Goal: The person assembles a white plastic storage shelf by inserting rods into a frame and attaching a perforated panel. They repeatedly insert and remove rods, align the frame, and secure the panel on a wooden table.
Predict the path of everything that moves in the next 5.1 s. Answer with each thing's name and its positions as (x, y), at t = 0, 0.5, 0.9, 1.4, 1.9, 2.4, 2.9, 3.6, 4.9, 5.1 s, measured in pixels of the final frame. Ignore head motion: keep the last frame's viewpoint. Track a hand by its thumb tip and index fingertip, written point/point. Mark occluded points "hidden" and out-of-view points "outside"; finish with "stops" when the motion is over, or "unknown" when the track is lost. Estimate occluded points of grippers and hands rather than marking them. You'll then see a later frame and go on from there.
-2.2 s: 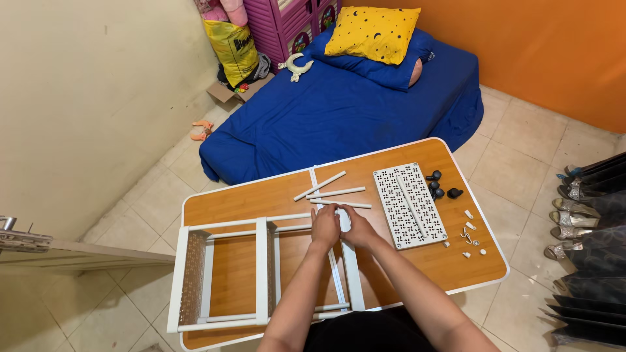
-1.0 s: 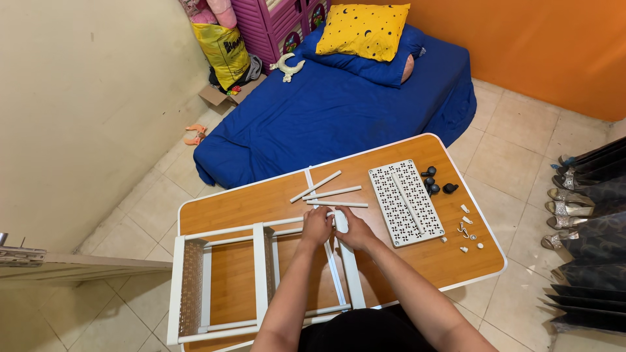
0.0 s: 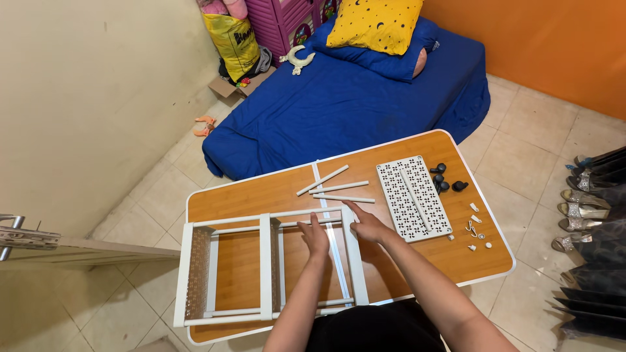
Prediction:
left hand: (318, 215)/(303, 221) (341, 218)/(337, 210) (339, 212)/(340, 206) stops
right hand: (354, 227)/(343, 198) (347, 229)/(345, 201) stops

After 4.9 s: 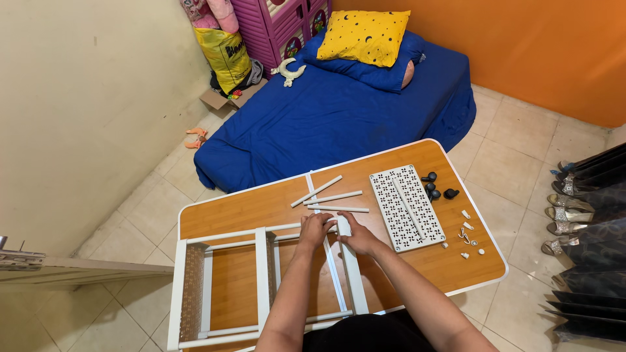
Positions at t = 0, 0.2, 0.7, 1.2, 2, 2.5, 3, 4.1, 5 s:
white perforated shelf panel: (351, 266) (352, 266) (352, 266) (351, 265) (353, 266) (352, 265) (350, 266) (357, 265) (363, 271)
left hand: (336, 222)/(332, 218) (336, 222)/(332, 219) (336, 227)/(335, 219) (335, 223)/(332, 221) (336, 225)/(330, 224) (338, 228)/(329, 227) (320, 232)/(304, 234) (328, 246)/(314, 242) (337, 296)/(324, 296)
right hand: (338, 238)/(339, 213) (338, 238)/(338, 213) (337, 239)/(339, 212) (338, 238)/(340, 213) (340, 238)/(343, 213) (340, 238)/(343, 213) (336, 240)/(340, 212) (349, 264)/(352, 229) (359, 241)/(367, 234)

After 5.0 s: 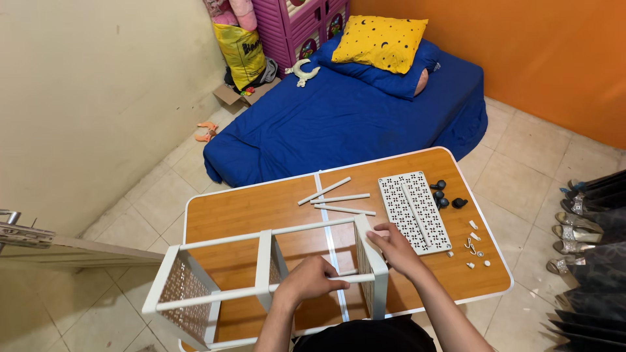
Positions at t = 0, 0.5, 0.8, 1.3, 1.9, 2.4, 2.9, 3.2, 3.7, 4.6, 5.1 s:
white plastic shelf frame: (266, 277) (275, 273) (286, 261) (309, 257) (315, 253) (309, 254) (306, 248) (308, 253) stops
white perforated shelf panel: (371, 266) (373, 249) (383, 245) (408, 250) (416, 250) (410, 252) (412, 250) (413, 253) (411, 257) (407, 265) (409, 268)
white plastic rod: (312, 226) (315, 222) (335, 213) (387, 204) (441, 181) (421, 177) (404, 175) (401, 180) (398, 189) (397, 203) (405, 196)
left hand: (346, 287)/(333, 287) (357, 297)/(345, 293) (367, 289)/(359, 281) (394, 231)/(371, 221) (418, 230)/(402, 220) (413, 229)/(407, 219) (409, 229)/(396, 222) (399, 230)/(382, 228) (408, 230)/(394, 224) (400, 238)/(401, 235) (397, 236)/(392, 233)
right hand: (369, 235)/(377, 231) (367, 244)/(376, 235) (380, 239)/(387, 229) (406, 243)/(412, 235) (417, 241)/(424, 216) (410, 244)/(416, 217) (406, 224)/(412, 211) (406, 222)/(414, 210) (403, 227)/(408, 213) (401, 236)/(402, 221) (402, 236)/(411, 219)

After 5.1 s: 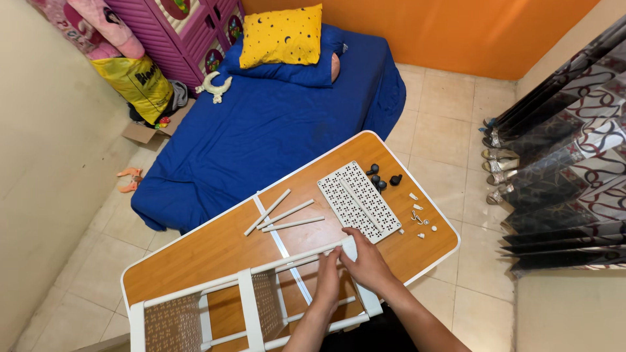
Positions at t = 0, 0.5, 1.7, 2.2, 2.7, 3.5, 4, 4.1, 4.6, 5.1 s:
white plastic shelf frame: (252, 309) (262, 305) (303, 202) (314, 198) (322, 196) (320, 209) (311, 205) (308, 207) (284, 208) (288, 218)
white perforated shelf panel: (359, 278) (367, 269) (408, 166) (423, 158) (445, 144) (435, 148) (421, 165) (420, 167) (391, 189) (387, 191)
white plastic rod: (295, 257) (298, 262) (329, 219) (378, 195) (358, 201) (359, 204) (350, 208) (348, 211) (327, 216) (332, 222)
left hand: (339, 249)/(337, 243) (363, 268)/(354, 253) (382, 199)/(380, 180) (399, 190)/(396, 170) (419, 175)/(414, 153) (414, 181)/(410, 159) (402, 191)/(397, 171) (398, 194)/(394, 173) (368, 201)/(367, 185) (366, 216)/(365, 202)
right hand: (341, 251)/(345, 229) (347, 254)/(351, 233) (392, 198)/(400, 151) (407, 195)/(419, 145) (427, 185)/(439, 129) (421, 182)/(437, 126) (406, 195)/(418, 144) (404, 196)/(415, 146) (382, 211)/(390, 167) (377, 211)/(385, 172)

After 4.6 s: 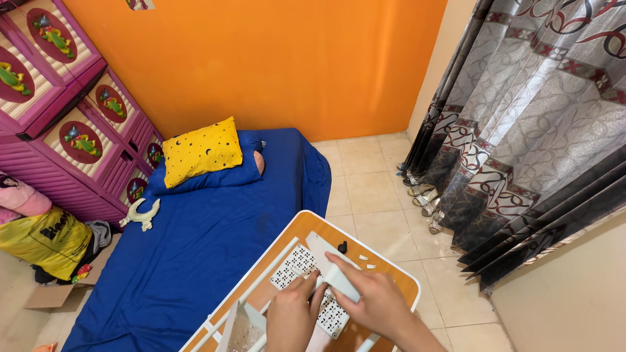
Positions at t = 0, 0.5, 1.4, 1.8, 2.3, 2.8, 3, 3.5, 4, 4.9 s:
white plastic shelf frame: (243, 328) (251, 335) (232, 346) outside outside outside outside outside outside outside
white perforated shelf panel: (335, 270) (333, 273) (339, 280) (342, 278) (343, 279) (346, 287) (340, 287) (329, 288) (328, 286) (324, 286)
white plastic rod: (290, 317) (299, 319) (337, 326) (344, 334) (340, 347) outside outside outside (315, 331) (304, 342)
left hand: (323, 285)/(318, 270) (329, 299)/(324, 285) (343, 330)/(341, 311) (349, 343)/(350, 325) (355, 341)/(355, 324) (350, 340)/(350, 325) (349, 343)/(349, 329) (346, 339)/(346, 325) (324, 308)/(323, 295) (323, 313)/(324, 302)
right hand: (334, 294)/(326, 251) (332, 295)/(325, 256) (339, 310)/(336, 278) (351, 301)/(351, 275) (361, 290)/(364, 267) (368, 281)/(373, 263) (372, 273)/(377, 260) (372, 276)/(375, 273) (374, 280)/(375, 279) (361, 292)/(367, 288)

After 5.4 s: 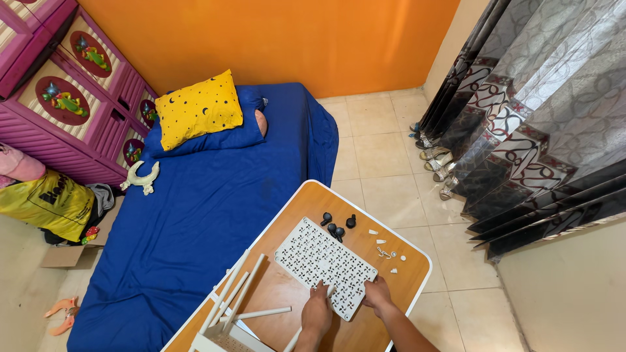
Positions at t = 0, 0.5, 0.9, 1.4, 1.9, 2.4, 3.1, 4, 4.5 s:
white plastic shelf frame: (227, 340) (227, 342) (230, 345) outside outside outside outside outside outside
white plastic rod: (305, 325) (305, 325) (305, 327) (296, 340) outside outside outside outside (300, 339)
left hand: (325, 299)/(328, 287) (326, 300)/(329, 287) (326, 302)/(327, 288) (314, 320)/(317, 303) (323, 347)/(322, 326) outside/(293, 335) outside/(304, 349) outside (266, 342)/(257, 326)
right hand: (366, 282)/(367, 274) (364, 280)/(366, 274) (365, 281)/(368, 276) (366, 282)/(368, 271) (341, 318)/(339, 294) (329, 350)/(323, 322) outside/(317, 351) (365, 318)/(361, 311) (345, 338)/(345, 332)

